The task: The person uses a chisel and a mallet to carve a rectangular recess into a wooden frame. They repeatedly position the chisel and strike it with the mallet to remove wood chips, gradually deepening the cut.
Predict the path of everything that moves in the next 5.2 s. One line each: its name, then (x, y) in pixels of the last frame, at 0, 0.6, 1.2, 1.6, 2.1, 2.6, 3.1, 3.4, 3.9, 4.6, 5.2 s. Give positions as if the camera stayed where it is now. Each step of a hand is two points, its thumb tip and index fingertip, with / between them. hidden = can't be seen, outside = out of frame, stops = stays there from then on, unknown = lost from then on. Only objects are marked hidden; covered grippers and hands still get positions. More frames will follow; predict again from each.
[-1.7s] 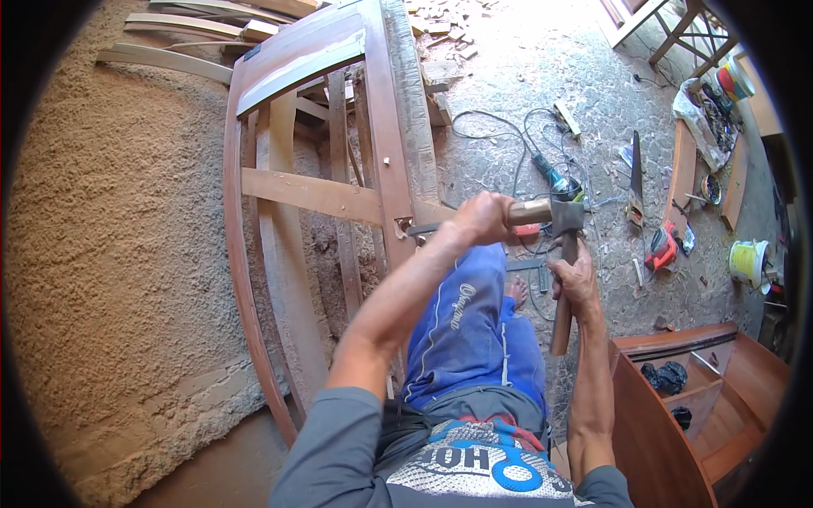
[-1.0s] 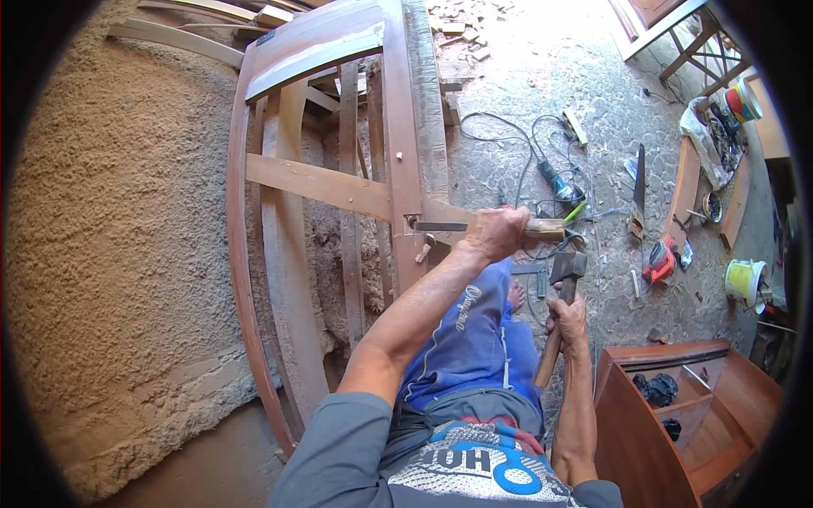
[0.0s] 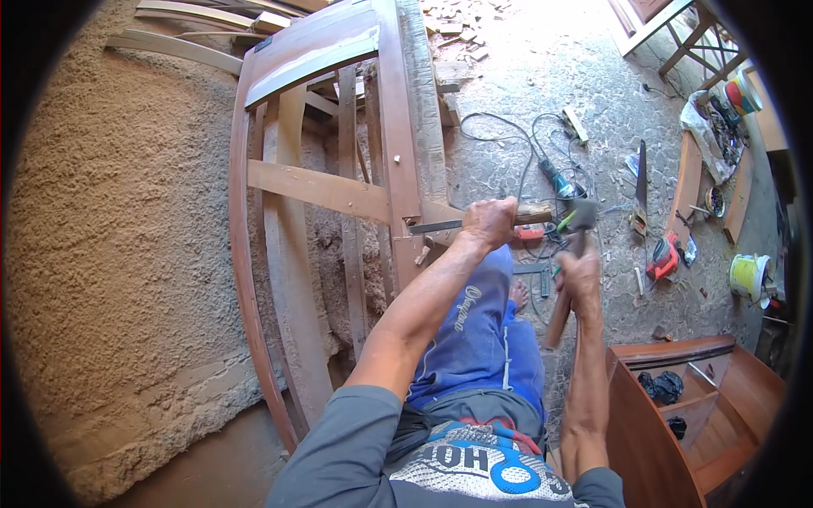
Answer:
mallet with wooden handle: (575, 246) (567, 250) (562, 277) (564, 281) (557, 253) (566, 256) (582, 245) (582, 251) (564, 267) (581, 263) (557, 263)
left hand: (515, 228)/(506, 215) (507, 225)/(504, 215) (511, 224)/(508, 218) (521, 218)/(515, 213) (507, 216)/(505, 213) (512, 219)/(508, 215) (508, 206)/(504, 205) (506, 209)/(502, 208) (506, 224)/(502, 218) (508, 221)/(505, 217) (501, 228)/(501, 226)
right hand: (560, 256)/(567, 238) (546, 269)/(550, 249) (546, 288)/(552, 272) (548, 292)/(555, 275) (549, 266)/(555, 247) (550, 268)/(554, 249) (562, 254)/(571, 236) (554, 255)/(563, 240) (547, 279)/(551, 261) (562, 269)/(568, 254) (542, 278)/(546, 258)

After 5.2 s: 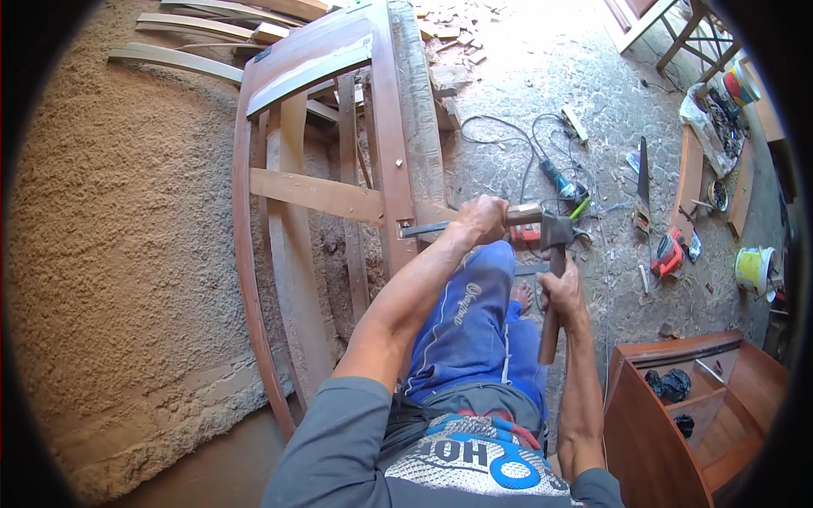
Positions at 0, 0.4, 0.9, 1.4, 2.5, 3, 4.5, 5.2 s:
wooden-handled chisel: (474, 222) (396, 221) (405, 268) (440, 253) (394, 178) (396, 189) (401, 190) (400, 201)
mallet with wooden handle: (556, 262) (576, 301) (582, 331) (585, 304) (576, 326) (578, 333) (556, 319) (441, 203)
left hand: (500, 229)/(500, 227) (420, 226)/(404, 220) (429, 273)/(404, 273) (449, 259)/(431, 228) (429, 168)/(408, 156) (426, 175)/(415, 186) (428, 177)/(415, 176) (426, 190)/(418, 176)
right hand: (541, 277)/(546, 257) (560, 309)/(566, 295) (571, 336)/(576, 322) (569, 311)/(576, 296) (557, 338)/(567, 317) (556, 347)/(568, 323) (532, 335)/(543, 309) (455, 262)/(454, 225)

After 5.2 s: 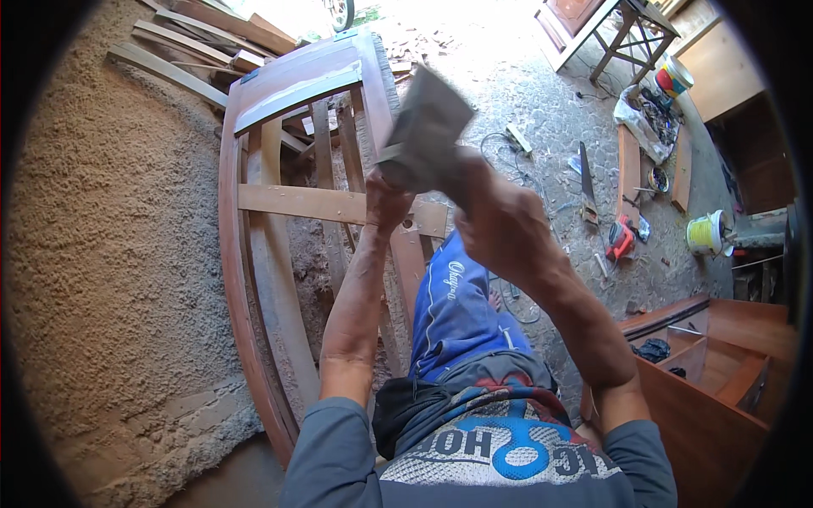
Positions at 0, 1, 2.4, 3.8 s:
wooden-handled chisel: (394, 188) (391, 214) (384, 235) (402, 287)
mallet with wooden handle: (447, 163) (435, 193) (541, 296) (506, 251)
left hand: (416, 177)/(409, 166) (414, 189)/(406, 190) (396, 240)/(386, 225) (424, 290)/(380, 271)
right hand: (461, 209)/(458, 178) (463, 222)/(457, 197) (530, 306)/(538, 290) (511, 267)/(505, 249)

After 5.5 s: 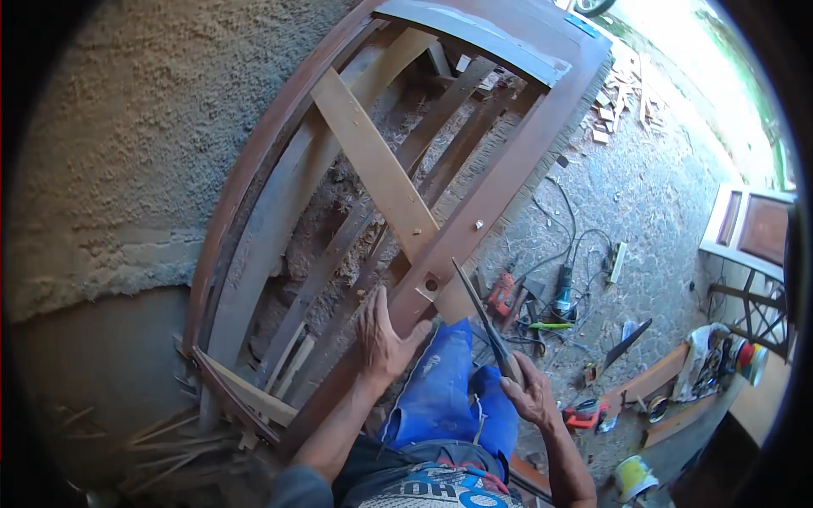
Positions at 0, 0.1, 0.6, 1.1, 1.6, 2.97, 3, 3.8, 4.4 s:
wooden-handled chisel: (490, 328) (489, 334) (482, 326) (478, 319) (467, 315) (447, 346) (445, 344) (443, 341) (447, 334)
left hand: (431, 327)/(389, 288) (433, 318)/(384, 287) (439, 305)/(387, 283) (439, 304)/(388, 283) (439, 303)/(387, 283) (443, 301)/(393, 276) stops
right hand: (501, 383)/(508, 353) (505, 387)/(512, 358) (516, 361)/(509, 334) (506, 369)/(508, 329) (494, 360)/(495, 326) (444, 397)/(455, 359) (443, 396)/(454, 358) (435, 391)/(450, 356) (442, 384)/(454, 349)

